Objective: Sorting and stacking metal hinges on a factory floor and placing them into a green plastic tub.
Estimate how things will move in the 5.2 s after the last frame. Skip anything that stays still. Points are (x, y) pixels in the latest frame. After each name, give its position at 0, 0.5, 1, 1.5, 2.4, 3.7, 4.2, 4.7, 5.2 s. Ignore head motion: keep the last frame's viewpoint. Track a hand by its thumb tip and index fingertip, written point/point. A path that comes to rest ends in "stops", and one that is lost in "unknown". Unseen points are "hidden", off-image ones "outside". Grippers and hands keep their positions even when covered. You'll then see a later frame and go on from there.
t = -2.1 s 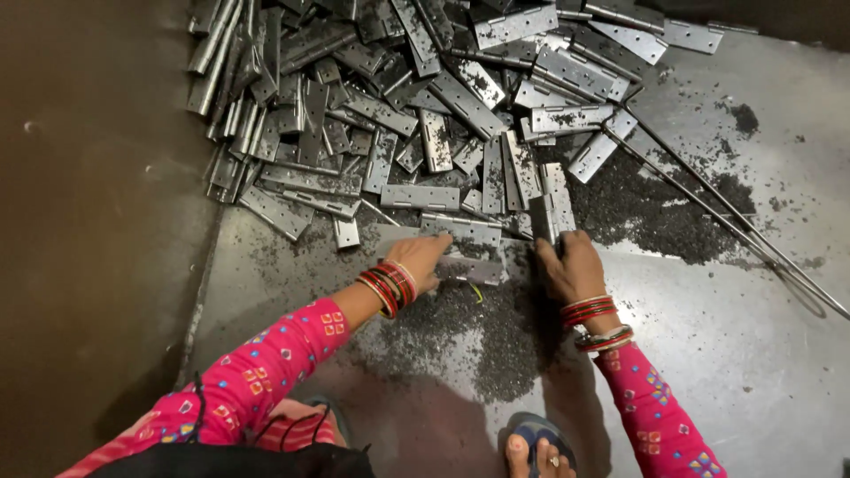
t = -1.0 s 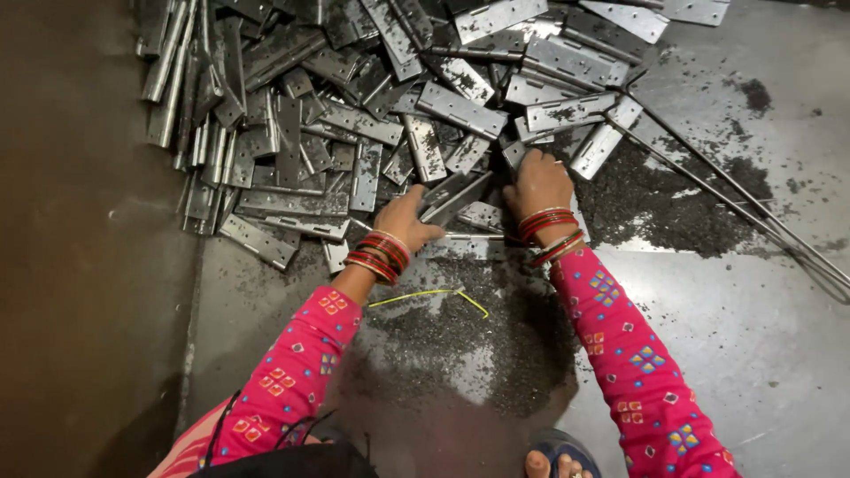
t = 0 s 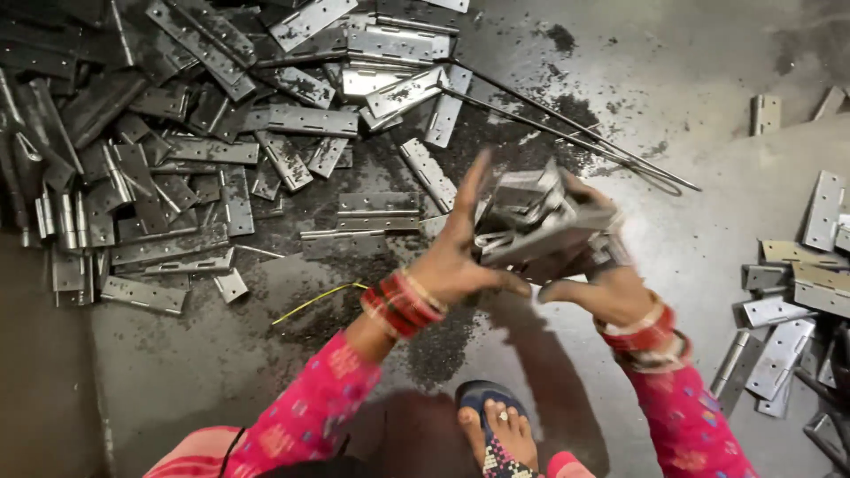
bundle of steel hinges: (545, 226) (526, 226) (560, 269) (541, 293) (547, 335) (604, 352) (600, 288) (571, 318) (816, 357)
left hand: (523, 273)/(494, 171) (518, 265)/(509, 205) (544, 312)/(526, 206) (529, 326)/(531, 246) (526, 351)/(548, 265) (561, 357)/(599, 296) (562, 315)/(563, 272) (538, 335)/(566, 280) (725, 408)/(712, 404)
right hand: (544, 266)/(557, 211) (512, 250)/(520, 215) (542, 302)/(589, 224) (517, 320)/(545, 252) (522, 384)/(555, 287) (569, 377)/(626, 315) (588, 312)/(609, 273) (544, 351)/(572, 292) (711, 388)/(689, 362)

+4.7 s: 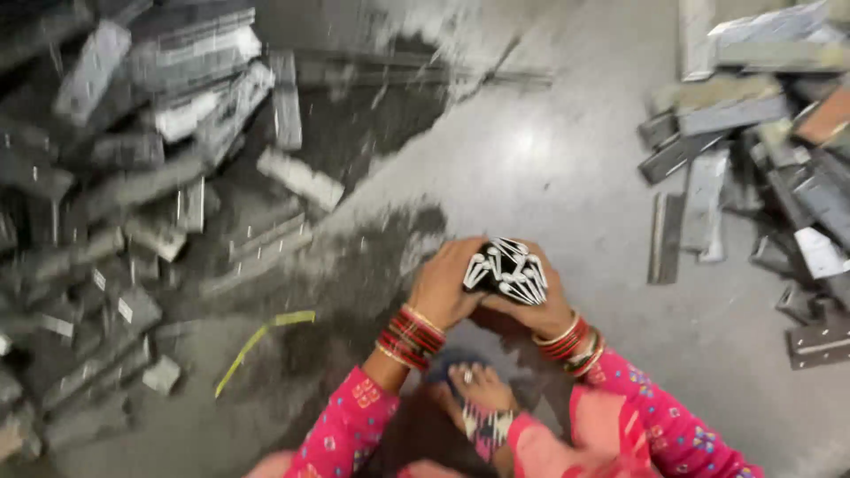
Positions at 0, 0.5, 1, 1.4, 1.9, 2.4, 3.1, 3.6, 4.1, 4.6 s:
bundle of steel hinges: (506, 271) (754, 235) outside hidden hidden hidden hidden hidden hidden hidden
long folded steel hinge: (300, 179) (300, 179) (300, 179) (300, 179) (300, 179) (314, 191) (316, 192) (365, 194) (438, 213) (430, 234)
steel hinge: (266, 277) (266, 277) (266, 277) (266, 277) (266, 277) (282, 276) hidden hidden (250, 264) (232, 286)
left hand: (481, 295)/(490, 234) (674, 313)/(662, 312) (644, 332)/(670, 300) (503, 328)/(505, 300) (244, 312)/(245, 292) (269, 313)/(255, 301) (299, 320)/(287, 311) (274, 305)/(265, 296) (234, 300)/(216, 296) (217, 302)/(202, 301)
right hand: (486, 311)/(500, 245) (666, 292)/(644, 271) outside (639, 217)/(649, 194) (339, 253)/(340, 234) (328, 232)/(330, 212) (325, 228)/(337, 214) (355, 236)/(364, 228) (405, 247)/(416, 251) (412, 261)/(410, 246)

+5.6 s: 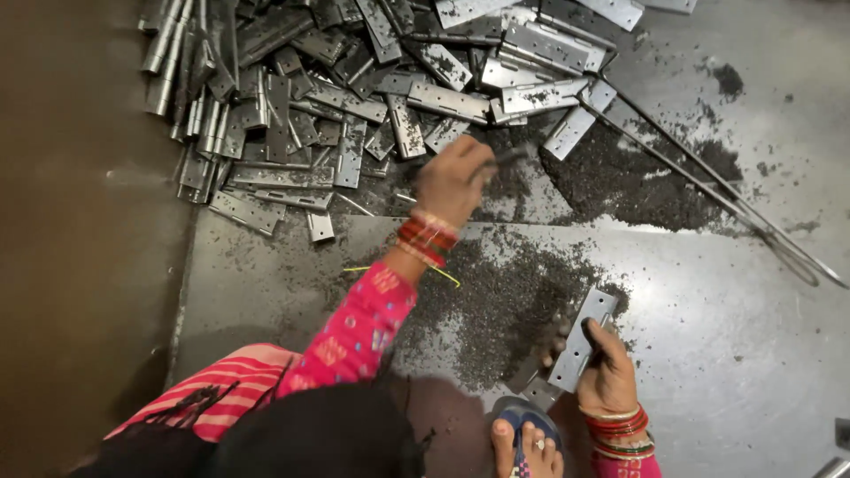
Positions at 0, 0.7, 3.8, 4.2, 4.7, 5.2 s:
long folded steel hinge: (582, 339) (578, 344) (571, 382) (557, 361) (562, 373) (549, 360)
steel hinge: (502, 159) (562, 242) hidden hidden hidden hidden
left hand: (487, 186)/(490, 179) (560, 252)/(543, 230) (468, 190)/(469, 188) (436, 192)/(435, 176) (442, 194)/(437, 170) (430, 195)/(431, 170)
right hand: (595, 322)/(577, 320) (609, 311)/(579, 303) (579, 397)/(567, 383) (562, 334)/(550, 324) (566, 344)/(551, 334) (561, 334)/(551, 326)

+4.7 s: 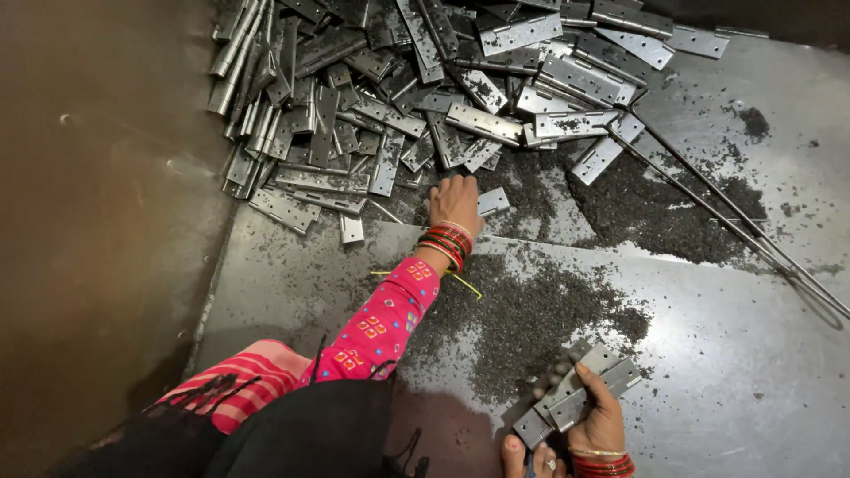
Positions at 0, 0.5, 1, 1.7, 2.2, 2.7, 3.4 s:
long folded steel hinge: (578, 394) (564, 382) outside hidden hidden hidden hidden
short steel hinge: (491, 202) (491, 202) (514, 223) (556, 231) (693, 285) (634, 351) (625, 315)
left hand: (472, 213)/(470, 190) (461, 213)/(464, 190) (462, 232)/(451, 204) (510, 233)/(505, 207) (640, 284)/(661, 238) (616, 337)/(604, 320) (605, 332)/(604, 292)
right hand: (583, 367)/(568, 357) (578, 358)/(568, 349) outside (628, 322)/(649, 302) (689, 324)/(700, 314) (637, 371)/(660, 374) (620, 349)/(609, 333)

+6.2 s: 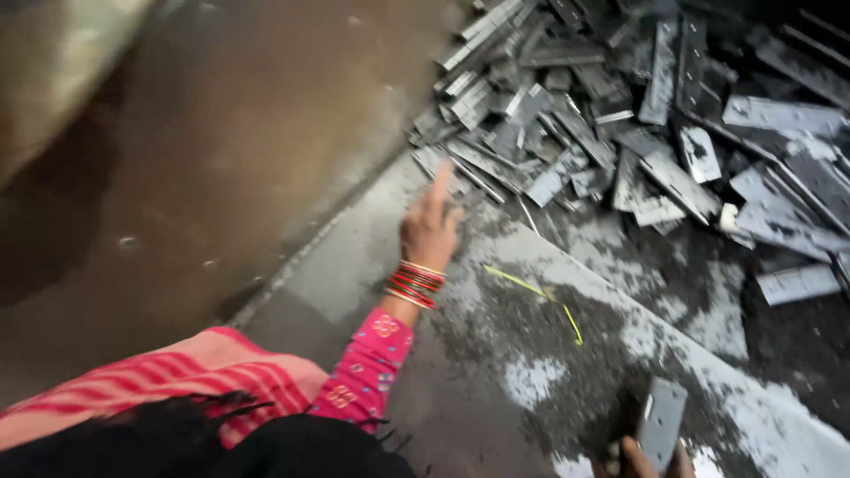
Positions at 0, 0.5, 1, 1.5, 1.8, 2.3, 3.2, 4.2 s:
short steel hinge: (660, 422) (649, 387) (685, 379) (686, 409) (623, 319) (521, 287) (571, 238) (467, 350)
wide steel hinge: hidden (492, 234) (718, 353) (717, 373) (610, 337) (442, 282) (376, 253) (443, 223)
left hand: (461, 215)/(451, 177) (473, 229)/(452, 186) (633, 383)/(649, 339) (500, 231)/(500, 213) (612, 345)/(607, 331) (428, 252)/(438, 263) (365, 233)/(371, 232) (443, 203)/(447, 210)
right hand: (635, 444)/(651, 433) (616, 405)/(628, 383) (687, 372)/(688, 360) (689, 392)/(681, 388) (647, 348)/(621, 344) (527, 294)/(541, 286) (554, 252)/(577, 256) (499, 379)/(493, 364)

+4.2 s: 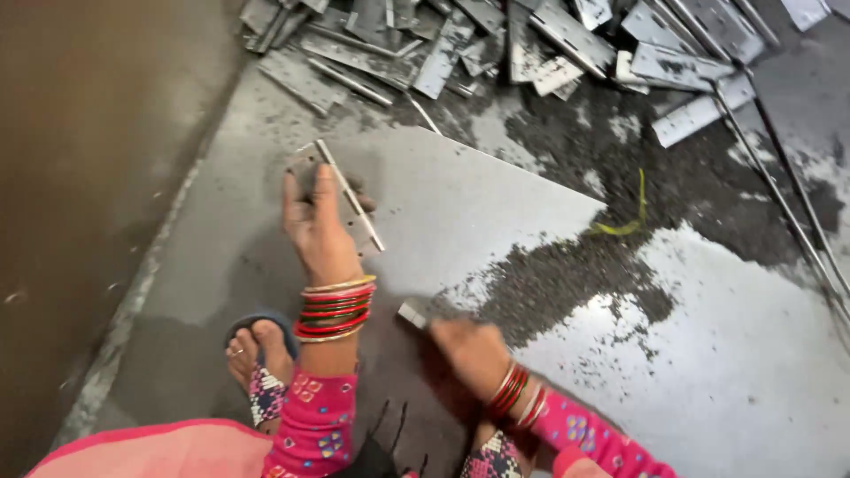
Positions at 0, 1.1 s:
short steel hinge: (417, 316) (614, 289)
wide steel hinge: (339, 197) (389, 196)
left hand: (328, 172)/(338, 177) (388, 164)/(390, 164)
right hand: (458, 335)/(449, 323) (653, 300)/(658, 297)

